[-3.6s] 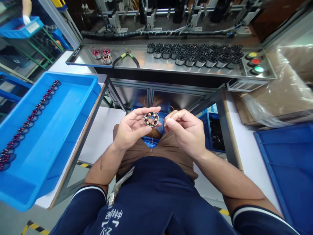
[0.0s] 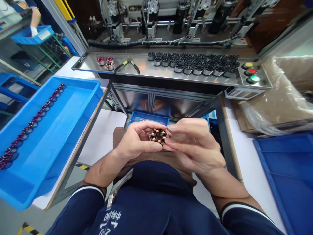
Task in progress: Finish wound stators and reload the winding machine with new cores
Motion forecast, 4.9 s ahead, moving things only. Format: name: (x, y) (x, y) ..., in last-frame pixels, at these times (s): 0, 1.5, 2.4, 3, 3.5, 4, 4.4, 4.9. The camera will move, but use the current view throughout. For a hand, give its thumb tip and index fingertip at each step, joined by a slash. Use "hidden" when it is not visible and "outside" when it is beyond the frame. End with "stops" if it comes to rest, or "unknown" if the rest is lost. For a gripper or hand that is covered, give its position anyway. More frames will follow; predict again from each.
copper-wound stator: (158, 136) (159, 128) (158, 134) (158, 136) (160, 139) (160, 135) (156, 136) (149, 131)
left hand: (164, 147)/(165, 128) (147, 134)/(155, 122) (164, 147)/(155, 124) (159, 145)/(158, 129) (159, 141)/(163, 135) (161, 141)/(159, 128) (147, 141)/(150, 121) (143, 140)/(147, 122)
right hand: (166, 142)/(164, 145) (169, 125)/(168, 132) (165, 128)/(165, 138) (162, 128)/(162, 135) (166, 141)/(166, 143) (167, 140)/(166, 134) (166, 131)/(163, 137) (164, 129)/(162, 136)

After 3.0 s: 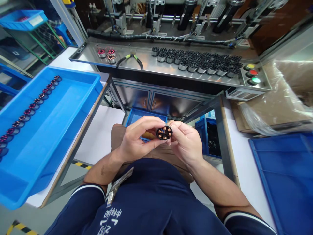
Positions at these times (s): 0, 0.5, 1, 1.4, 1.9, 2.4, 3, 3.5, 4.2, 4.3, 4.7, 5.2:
copper-wound stator: (164, 133) (167, 136) (168, 132) (164, 133) (159, 128) (168, 124) (167, 121) (170, 126) (164, 121) (165, 123) (168, 124) (164, 122)
left hand: (165, 142)/(166, 126) (166, 138)/(170, 132) (168, 138)/(166, 125) (157, 138)/(157, 117) (154, 136)/(155, 118) (163, 126)/(167, 120) (167, 127)/(172, 117) (170, 134)/(167, 117) (169, 135)/(159, 123) (169, 139)/(161, 119) (169, 134)/(166, 116) (169, 135)/(166, 113)
right hand: (170, 125)/(168, 133) (174, 138)/(174, 140) (174, 138)/(175, 131) (175, 128)/(173, 134) (176, 126)/(174, 133) (180, 121)/(179, 132) (181, 114)/(183, 129) (183, 117)/(179, 129) (175, 123)/(159, 131) (174, 124)/(158, 129) (164, 132)/(170, 118) (180, 120)/(179, 127)

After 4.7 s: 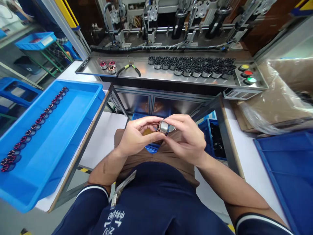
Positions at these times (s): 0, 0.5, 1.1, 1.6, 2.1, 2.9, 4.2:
copper-wound stator: (163, 127) (159, 125) (151, 129) (124, 122) (103, 120) (138, 119) (137, 127)
green and black cutting pliers: (129, 68) (129, 68) (129, 68) (129, 68) (121, 54) (158, 141) (156, 144)
left hand: (164, 137)/(162, 120) (164, 137)/(160, 117) (152, 137)/(156, 123) (129, 128)/(123, 114) (107, 126)/(102, 115) (143, 125)/(137, 112) (140, 129)/(138, 121)
right hand: (161, 134)/(163, 121) (174, 123)/(174, 129) (171, 117)/(171, 122) (138, 93)/(140, 92) (121, 57)/(127, 62) (158, 154)/(151, 139) (158, 150)/(147, 131)

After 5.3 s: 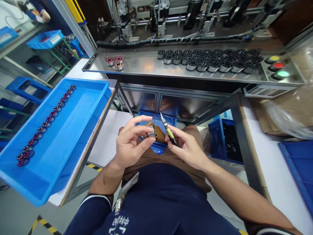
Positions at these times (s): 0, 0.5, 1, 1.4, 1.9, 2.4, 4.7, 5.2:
green and black cutting pliers: (169, 132) (180, 147) (171, 149) (170, 149) (170, 149) (177, 139) (138, 63) (138, 63)
left hand: (154, 139)/(153, 130) (153, 134)/(155, 124) (151, 139)/(146, 126) (150, 138)/(143, 126) (151, 138)/(146, 127) (148, 132)/(152, 127) unknown
right hand: (168, 143)/(160, 124) (185, 168)/(170, 140) (181, 171)/(163, 141) (179, 172)/(162, 142) (175, 169)/(159, 141) (180, 155)/(170, 130) unknown

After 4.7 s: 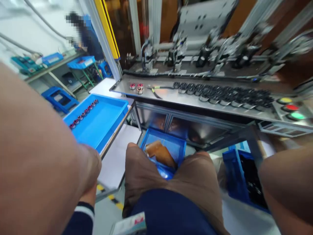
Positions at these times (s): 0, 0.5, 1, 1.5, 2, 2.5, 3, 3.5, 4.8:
copper-wound stator: (140, 90) (140, 90) (147, 108) (163, 146) (170, 155) (166, 151) (167, 155) (175, 159) (170, 163)

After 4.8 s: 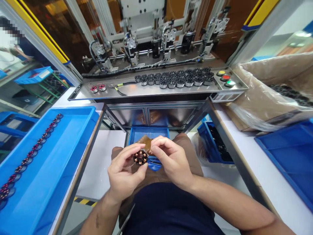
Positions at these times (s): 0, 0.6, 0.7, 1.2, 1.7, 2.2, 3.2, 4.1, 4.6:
copper-wound stator: (140, 157) (138, 156) (138, 157) (139, 157) (139, 157) (145, 162) (145, 161) (145, 161) (145, 158)
left hand: (146, 161)/(141, 148) (147, 162)/(140, 144) (147, 162)/(140, 145) (147, 164)/(140, 146) (146, 161)/(137, 144) (153, 171)/(150, 151) (155, 176)/(146, 147) (138, 170)/(139, 150) (153, 171)/(143, 159)
right hand: (150, 146)/(152, 150) (145, 154)/(149, 159) (146, 154)/(149, 159) (150, 155)/(146, 153) (150, 161)/(148, 165) (151, 178)/(146, 170) (154, 158)/(153, 165) (154, 155)/(154, 162) (153, 151)/(156, 162)

